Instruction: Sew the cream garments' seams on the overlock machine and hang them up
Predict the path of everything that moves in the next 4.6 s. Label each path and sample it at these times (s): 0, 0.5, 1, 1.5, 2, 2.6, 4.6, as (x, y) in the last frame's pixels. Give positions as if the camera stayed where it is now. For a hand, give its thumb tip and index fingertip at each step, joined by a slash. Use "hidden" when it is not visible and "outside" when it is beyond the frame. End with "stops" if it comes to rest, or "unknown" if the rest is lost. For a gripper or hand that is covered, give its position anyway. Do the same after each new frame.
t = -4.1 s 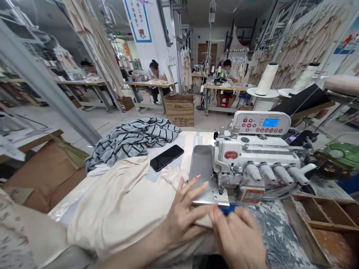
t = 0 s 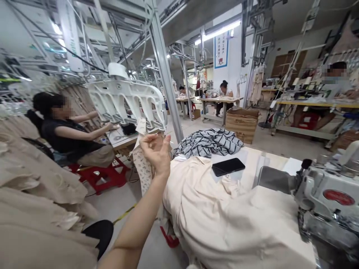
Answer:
cream garment: (230, 220) (230, 220) (230, 220) (230, 220) (230, 220) (230, 220) (234, 230)
small white fabric label: (141, 126) outside outside outside outside outside hidden
left hand: (171, 134)/(174, 130) outside outside outside outside outside (229, 244)/(226, 244)

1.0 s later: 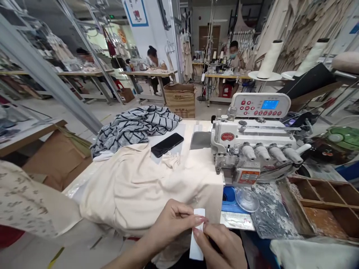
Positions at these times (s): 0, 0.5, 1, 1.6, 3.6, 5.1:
cream garment: (154, 187) (154, 187) (154, 187) (154, 187) (167, 193) (197, 168)
small white fabric label: (197, 232) (202, 222) (204, 225) (207, 222) hidden hidden
left hand: (201, 213)/(201, 226) (201, 220)/(199, 238) (204, 231)/(213, 235) (217, 227)/(208, 233) (170, 205)/(168, 206) (189, 142)/(191, 144)
right hand: (210, 241)/(198, 234) (207, 222)/(204, 235) (210, 222)/(205, 234) (217, 219)/(217, 230) (220, 251)/(221, 243) unknown

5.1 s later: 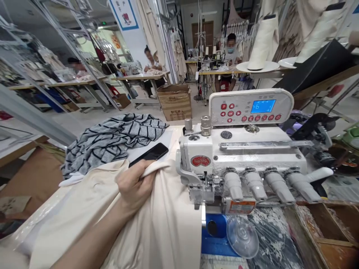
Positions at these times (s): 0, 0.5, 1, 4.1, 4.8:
cream garment: (149, 217) (150, 216) (133, 229) (122, 220) (100, 224)
left hand: (153, 164)/(158, 167) (175, 136)/(174, 139) (77, 220)/(98, 198) (181, 213)/(192, 201) (177, 227)/(195, 228)

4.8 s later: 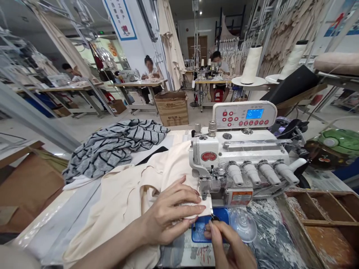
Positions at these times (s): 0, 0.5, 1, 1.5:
cream garment: (140, 202) (136, 198) (132, 195) (120, 204)
left hand: (192, 211)/(207, 209) (190, 205)/(204, 205) (191, 163)/(193, 169) (160, 243)/(157, 212)
right hand: (211, 222)/(206, 221) (222, 217)/(202, 208) unknown

